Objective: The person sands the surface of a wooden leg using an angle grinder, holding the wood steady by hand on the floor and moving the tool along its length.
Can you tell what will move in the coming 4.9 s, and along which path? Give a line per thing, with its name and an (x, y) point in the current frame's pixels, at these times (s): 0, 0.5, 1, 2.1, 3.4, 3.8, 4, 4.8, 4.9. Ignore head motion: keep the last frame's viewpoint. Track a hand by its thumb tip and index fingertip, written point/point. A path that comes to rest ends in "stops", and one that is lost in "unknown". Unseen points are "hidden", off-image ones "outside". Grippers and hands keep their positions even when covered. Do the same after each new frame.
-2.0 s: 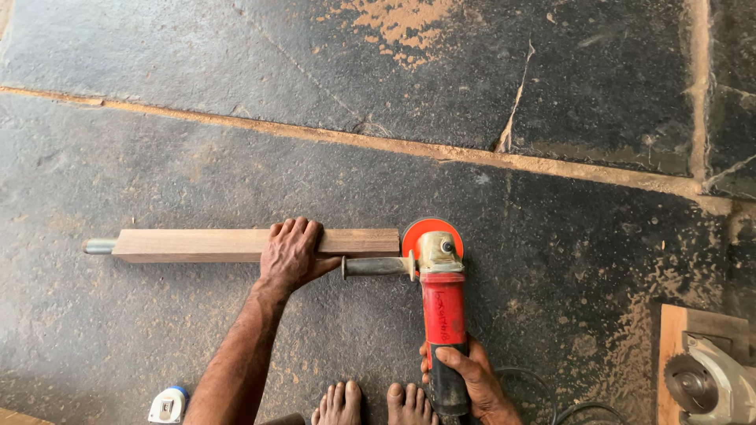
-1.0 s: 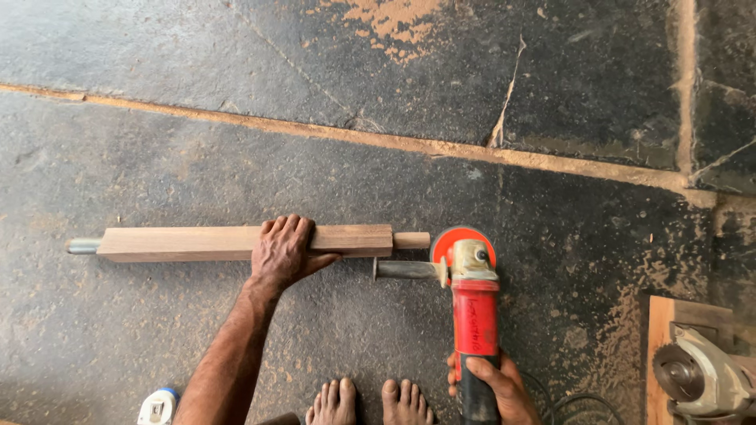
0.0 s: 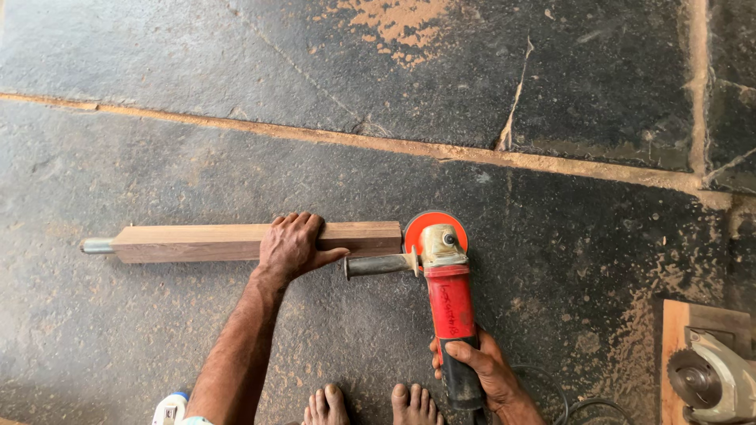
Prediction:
red angle grinder: (449, 300) (484, 315) (476, 314) (459, 294) (447, 309) (480, 320) (452, 314) (446, 303) (453, 307)
right hand: (453, 344)/(441, 329) (482, 359)/(468, 341) (479, 359)/(465, 342) (460, 337)/(452, 321) (449, 353)/(443, 338) (478, 369)/(467, 349) (458, 359)/(448, 346) (448, 347)/(439, 335) (456, 354)/(448, 337)

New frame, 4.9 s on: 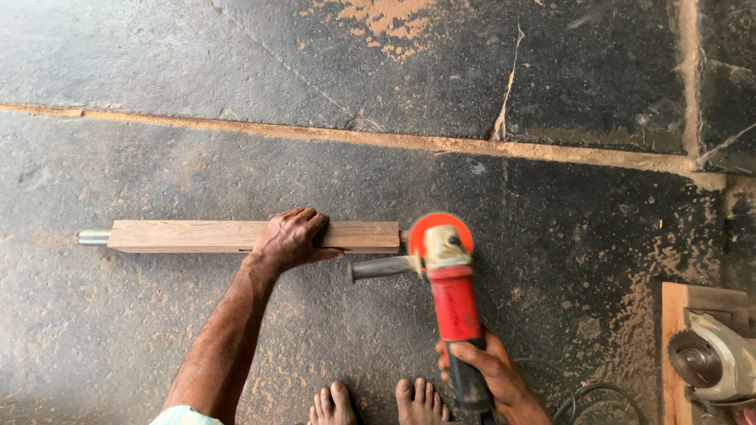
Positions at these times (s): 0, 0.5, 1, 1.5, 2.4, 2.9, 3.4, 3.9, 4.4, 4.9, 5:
red angle grinder: (454, 301) (451, 298) (496, 309) (481, 307) (492, 305) (485, 304) (474, 304) (467, 310) (461, 317) (451, 307) (466, 315)
left hand: (337, 258)/(325, 224) (339, 250)/(320, 221) (338, 246)/(321, 216) (337, 240)/(325, 212) (335, 234)/(327, 210) (335, 239)/(328, 205) (335, 249)/(331, 204) (339, 263)/(323, 228) (338, 264)/(330, 221) (337, 251)/(325, 217) (337, 249)/(325, 216)
right hand: (458, 348)/(449, 332) (456, 344)/(442, 330) (492, 355)/(480, 336) (480, 351)/(469, 334) (492, 349)/(475, 333) (486, 346)/(470, 330) (477, 352)/(464, 336) (470, 356)/(457, 342) (463, 365)/(455, 351) (459, 357)/(446, 342) (470, 364)/(458, 347)

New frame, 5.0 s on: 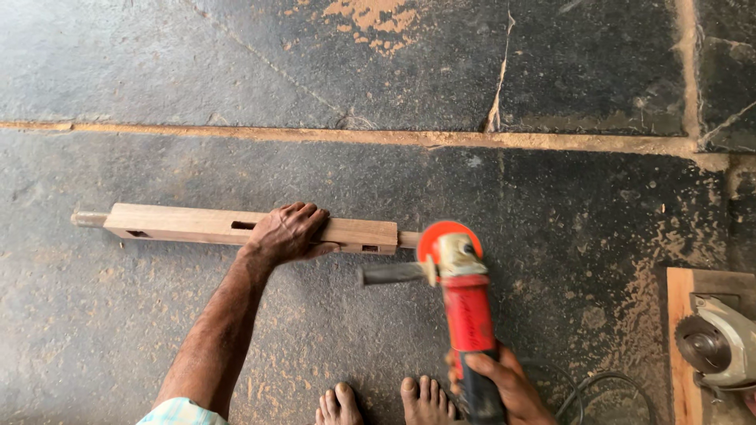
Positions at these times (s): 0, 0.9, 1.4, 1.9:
red angle grinder: (468, 309) (473, 309) (449, 292) (452, 298)
right hand: (473, 359)/(461, 341) (477, 357)/(465, 340) (454, 339)/(443, 329) (459, 347)/(447, 337)

